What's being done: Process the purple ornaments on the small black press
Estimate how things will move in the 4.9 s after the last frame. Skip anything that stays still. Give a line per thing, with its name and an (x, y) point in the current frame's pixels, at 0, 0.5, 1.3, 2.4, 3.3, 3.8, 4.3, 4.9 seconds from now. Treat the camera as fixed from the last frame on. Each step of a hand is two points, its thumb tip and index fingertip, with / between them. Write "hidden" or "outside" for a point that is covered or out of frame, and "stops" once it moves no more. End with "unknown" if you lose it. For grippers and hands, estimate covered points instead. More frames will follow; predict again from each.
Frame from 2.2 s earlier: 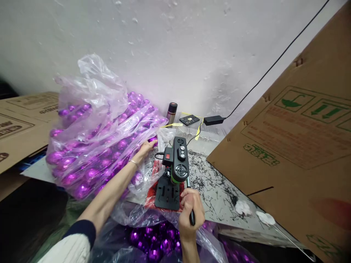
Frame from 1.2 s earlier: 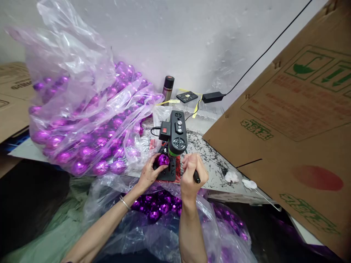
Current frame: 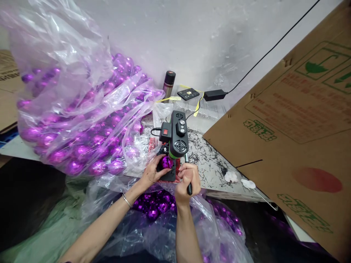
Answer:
black press lever handle: (189, 187) (187, 188) (187, 188) (192, 186) (189, 185) (192, 184) (199, 180) (196, 182)
shiny purple ball ornament: hidden hidden hidden hidden (126, 130) (148, 162) (162, 163) (165, 161)
left hand: (169, 168)/(166, 156) (170, 169)/(167, 157) (171, 169)/(167, 156) (155, 180)/(163, 173) (134, 133)/(131, 122) (149, 160)/(150, 153) (166, 168)/(162, 155) (169, 169)/(165, 155)
right hand: (188, 170)/(178, 179) (186, 175)/(177, 180) (188, 176)/(177, 180) (190, 168)/(180, 177) (188, 169)/(178, 178) (191, 166)/(180, 177) (196, 159)/(184, 173) (193, 163)/(181, 174)

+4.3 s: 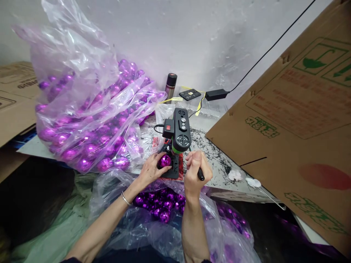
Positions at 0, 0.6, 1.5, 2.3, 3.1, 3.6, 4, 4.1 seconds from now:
black press lever handle: (200, 173) (197, 176) (189, 184) (185, 183) (194, 179) stops
left hand: (169, 166)/(165, 154) (172, 167)/(168, 154) (174, 168)/(170, 155) (174, 168)/(170, 156) (158, 189)/(163, 176) (150, 125)/(150, 129) (143, 114)/(141, 114) (146, 117)/(143, 114)
right hand: (197, 154)/(186, 168) (194, 158)/(183, 169) (189, 172)/(178, 176) (186, 174)/(176, 177) (194, 161)/(183, 172) (193, 162)/(182, 173) stops

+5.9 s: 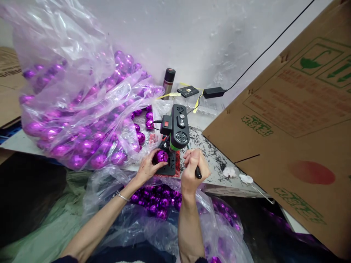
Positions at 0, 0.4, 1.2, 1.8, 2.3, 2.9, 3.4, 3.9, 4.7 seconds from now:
black press lever handle: (197, 171) (196, 173) (187, 181) (185, 180) (194, 176) (190, 177) (195, 175) (197, 173) (187, 181)
shiny purple ball ornament: (162, 157) (166, 159) (168, 160) (168, 160) (165, 182) hidden hidden hidden hidden
shiny purple ball ornament: (140, 138) (140, 138) (140, 138) (140, 138) (140, 138) (143, 137) (142, 150) (163, 157) (167, 159)
left hand: (166, 162)/(161, 150) (169, 164)/(166, 151) (169, 165)/(168, 152) (171, 165)/(169, 153) (169, 195)/(170, 171) (146, 143)/(145, 135) (139, 146)/(146, 149) (167, 162)/(161, 150) (170, 164)/(166, 152)
right hand: (195, 152)/(184, 166) (194, 154)/(183, 166) (187, 167)/(176, 173) (185, 171)/(175, 174) (193, 158)/(182, 169) (189, 162)/(179, 171) (195, 155)/(182, 168) (196, 153)/(184, 166) (186, 168)/(176, 173)

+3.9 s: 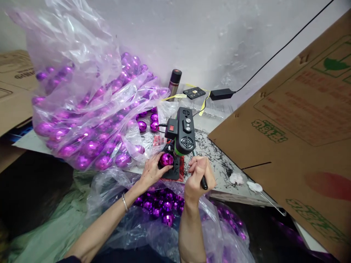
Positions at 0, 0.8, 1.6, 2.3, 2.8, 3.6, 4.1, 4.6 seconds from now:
black press lever handle: (203, 181) (191, 188) (200, 184) (194, 185) (193, 184) (200, 181) (199, 184) (198, 184)
shiny purple ball ornament: (155, 126) (155, 126) (155, 126) (155, 125) (157, 136) (159, 160) (167, 162) (171, 161)
left hand: (171, 165)/(165, 153) (174, 167)/(170, 155) (174, 168)/(171, 155) (158, 128)/(158, 120) unknown
right hand: (202, 161)/(189, 173) (191, 175)/(180, 178) (199, 166)/(186, 175) (194, 168)/(183, 176) (193, 168)/(182, 176) (198, 162)/(187, 174) (196, 164)/(185, 175) (196, 165)/(185, 175)

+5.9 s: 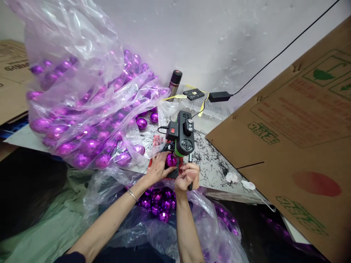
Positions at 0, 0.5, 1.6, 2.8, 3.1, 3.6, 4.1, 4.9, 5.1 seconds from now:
black press lever handle: (190, 183) (200, 180) (195, 183) (205, 178) (204, 178) (203, 180) (203, 181) (202, 183) (200, 185)
shiny purple ball ornament: (172, 160) (167, 176) hidden hidden hidden hidden hidden hidden hidden
shiny purple ball ornament: (141, 124) (141, 124) (149, 139) (167, 159) (168, 157) (163, 155) (167, 158) (170, 161) (171, 161)
left hand: (175, 167)/(172, 154) (170, 186)/(170, 167) (154, 133)/(153, 131) (169, 164)/(165, 153) (170, 163)/(167, 152) (166, 157)/(163, 148) (169, 163)/(166, 152) (172, 167)/(169, 153) (172, 168)/(171, 154)
right hand: (191, 174)/(180, 177) (201, 163)/(188, 173) (195, 167)/(184, 175) (203, 158)/(191, 172) (203, 159)/(191, 172) (201, 160)/(190, 173) (201, 161)/(189, 172) (199, 163)/(188, 173) (198, 166)/(186, 175)

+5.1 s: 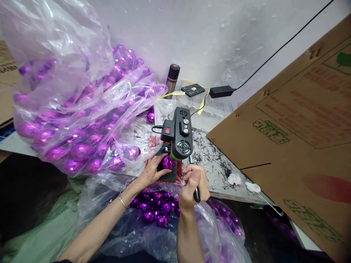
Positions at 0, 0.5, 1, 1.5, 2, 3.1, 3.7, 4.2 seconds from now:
black press lever handle: (196, 194) (188, 194) (188, 193) (188, 193) (188, 192) (192, 192) (200, 173) (200, 173)
shiny purple ball ornament: (168, 163) (169, 163) (169, 163) (170, 164) (169, 163) (170, 163) (155, 185) (153, 194)
left hand: (170, 169)/(169, 155) (170, 170)/(169, 155) (170, 170)/(168, 155) (170, 170)/(169, 155) (170, 170)/(168, 155) (171, 168)/(169, 155) (158, 192)/(156, 174) (153, 201)/(156, 183)
right hand: (194, 172)/(181, 181) (189, 178)/(178, 183) (188, 179)/(177, 183) (190, 180)/(178, 183) (190, 179)/(178, 183) (195, 175)/(183, 183) (190, 171)/(199, 162) (166, 197)/(163, 188)

